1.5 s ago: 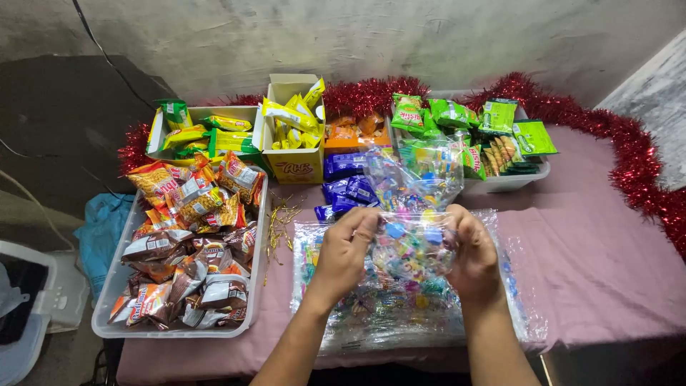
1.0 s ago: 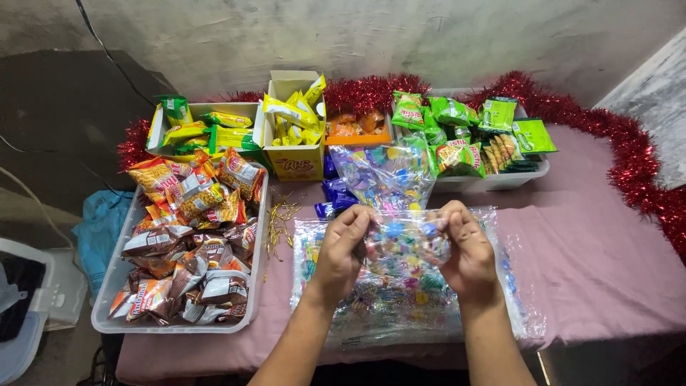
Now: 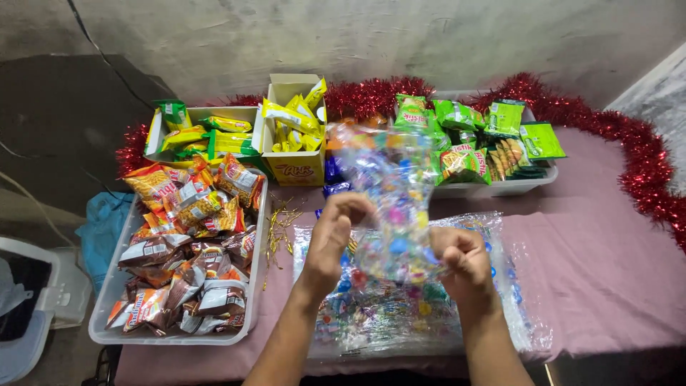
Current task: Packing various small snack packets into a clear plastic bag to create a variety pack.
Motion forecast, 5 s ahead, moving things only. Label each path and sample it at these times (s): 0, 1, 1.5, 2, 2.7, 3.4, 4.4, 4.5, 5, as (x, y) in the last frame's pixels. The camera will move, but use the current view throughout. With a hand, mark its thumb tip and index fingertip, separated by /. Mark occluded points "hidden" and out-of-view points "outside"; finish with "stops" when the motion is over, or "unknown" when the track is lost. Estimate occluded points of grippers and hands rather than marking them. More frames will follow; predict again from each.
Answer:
clear plastic bag with colorful party print: (388, 198) (410, 160) (435, 162) (421, 168) (413, 179) (415, 185) (435, 171) (434, 172) (403, 194)
left hand: (341, 220)/(369, 209) (391, 244)/(382, 233) (394, 246)/(414, 243) (386, 238)/(383, 218) (359, 244)/(347, 199) (365, 232)/(360, 231) (378, 237)/(385, 242) (378, 237)/(388, 243) (338, 221)/(339, 217)
right hand: (448, 251)/(448, 264) (460, 249)/(463, 230) (448, 237)/(496, 250) (467, 240)/(519, 235) (474, 260)/(483, 253) (415, 296)/(437, 235) (383, 197)/(402, 211) (372, 217)/(392, 202) (433, 213)/(424, 207)

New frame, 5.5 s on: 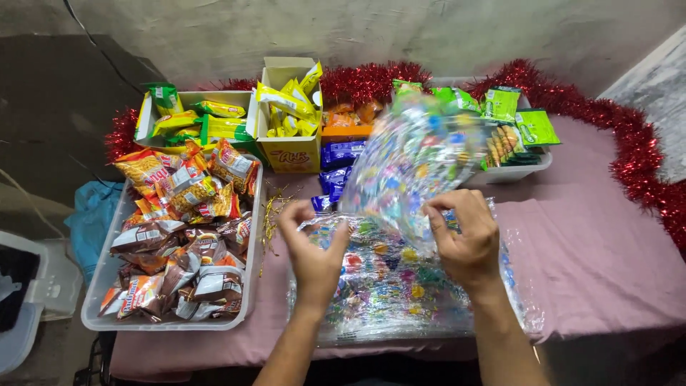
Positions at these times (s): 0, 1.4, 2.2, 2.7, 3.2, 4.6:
clear plastic bag with colorful party print: (413, 172) (355, 160) (414, 158) (413, 141) (391, 155) (387, 178)
left hand: (345, 225)/(307, 203) (407, 259)/(411, 245) (366, 229)/(370, 220) (347, 217)/(341, 212) (354, 216)/(353, 215) (360, 222)/(351, 207)
right hand: (426, 206)/(428, 207) (399, 242)/(410, 210) (446, 232)/(458, 246) (461, 237)/(456, 253) (458, 222)/(447, 221) (435, 221)/(443, 207)

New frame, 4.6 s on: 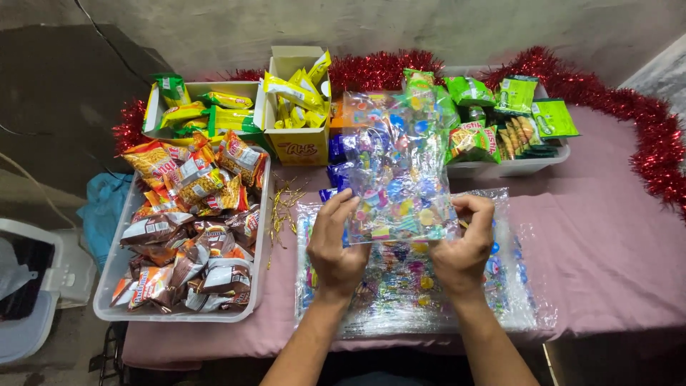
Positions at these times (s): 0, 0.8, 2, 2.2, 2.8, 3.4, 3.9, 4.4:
clear plastic bag with colorful party print: (397, 169) (396, 162) (395, 177) (395, 181) (373, 185) (370, 181) (382, 176) (386, 174)
left hand: (368, 214)/(359, 199) (347, 212)/(353, 199) (348, 217)/(358, 200) (350, 217)/(362, 201) (332, 211)/(319, 188) (335, 212)/(312, 188) (331, 227)/(322, 188) (340, 225)/(336, 192)
right hand: (445, 213)/(454, 199) (454, 213)/(438, 203) (372, 174)/(379, 179) (373, 167)/(376, 174) (419, 205)/(418, 193) (442, 186)/(440, 189) (408, 228)/(437, 201) (433, 229)/(432, 235)

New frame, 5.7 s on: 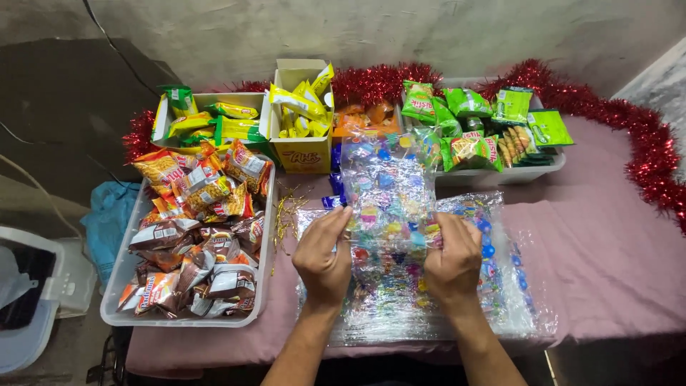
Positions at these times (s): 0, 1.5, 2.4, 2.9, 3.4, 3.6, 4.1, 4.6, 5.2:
clear plastic bag with colorful party print: (389, 191) (384, 178) (380, 176) (383, 162) (382, 175) (382, 175) (378, 170) (385, 179) (384, 178)
left hand: (347, 223)/(354, 213) (335, 219)/(330, 220) (334, 219)/(336, 214) (328, 210)/(318, 211) (328, 221)/(340, 218) (333, 221)/(342, 207) (320, 221)/(313, 205) (330, 223)/(334, 219) (329, 222)/(337, 212)
right hand: (445, 229)/(430, 218) (436, 222)/(446, 234) (432, 209)/(429, 215) (443, 208)/(448, 213) (433, 209)/(427, 220) (443, 216)/(431, 200) (431, 205)/(448, 236) (430, 214)/(440, 239) (442, 216)/(428, 211)

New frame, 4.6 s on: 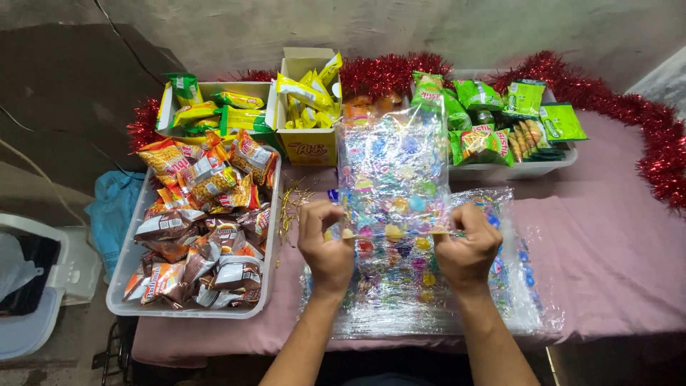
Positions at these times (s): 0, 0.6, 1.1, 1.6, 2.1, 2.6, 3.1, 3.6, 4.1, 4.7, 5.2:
clear plastic bag with colorful party print: (393, 172) (392, 171) (395, 171) (394, 175) (400, 174) (395, 171) (398, 170) (410, 152) (454, 184) (416, 210) (402, 209)
left hand: (337, 216)/(341, 212) (336, 215)/(345, 205) (332, 219)/(338, 214) (352, 216)/(341, 212) (343, 217)/(341, 222) (343, 214)/(347, 201) (342, 206)/(330, 204) (409, 209)/(346, 167) (374, 233)/(349, 171) (355, 232)/(347, 211) (356, 243)/(340, 218)
right hand: (439, 209)/(448, 234) (451, 210)/(437, 205) (448, 206)/(444, 223) (436, 211)/(465, 197) (458, 209)/(457, 236) (453, 207)/(440, 196) (456, 212)/(454, 224) (431, 206)/(441, 226) (459, 222)/(467, 204) (456, 213)/(471, 182) (449, 183)/(446, 192)

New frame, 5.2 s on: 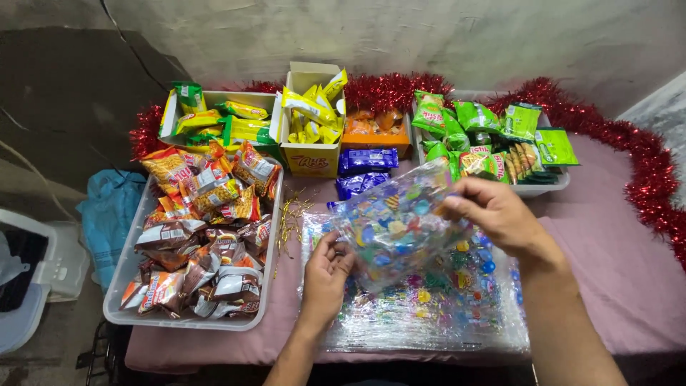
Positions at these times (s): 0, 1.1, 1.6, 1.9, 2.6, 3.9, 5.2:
clear plastic bag with colorful party print: (399, 225) (382, 236) (379, 229) (373, 228) (375, 232) (361, 215) (344, 214)
left hand: (352, 256)/(338, 230) (397, 277)/(363, 197) (388, 275)/(362, 194) (378, 269)/(355, 194) (383, 270)/(361, 200) (242, 236)/(248, 221) (248, 234)/(245, 233)
right hand: (445, 203)/(442, 211) (407, 230)/(383, 236) (398, 240)/(377, 225) (403, 237)/(371, 217) (375, 243)/(351, 210) (394, 235)/(398, 223) (380, 223)/(381, 219)

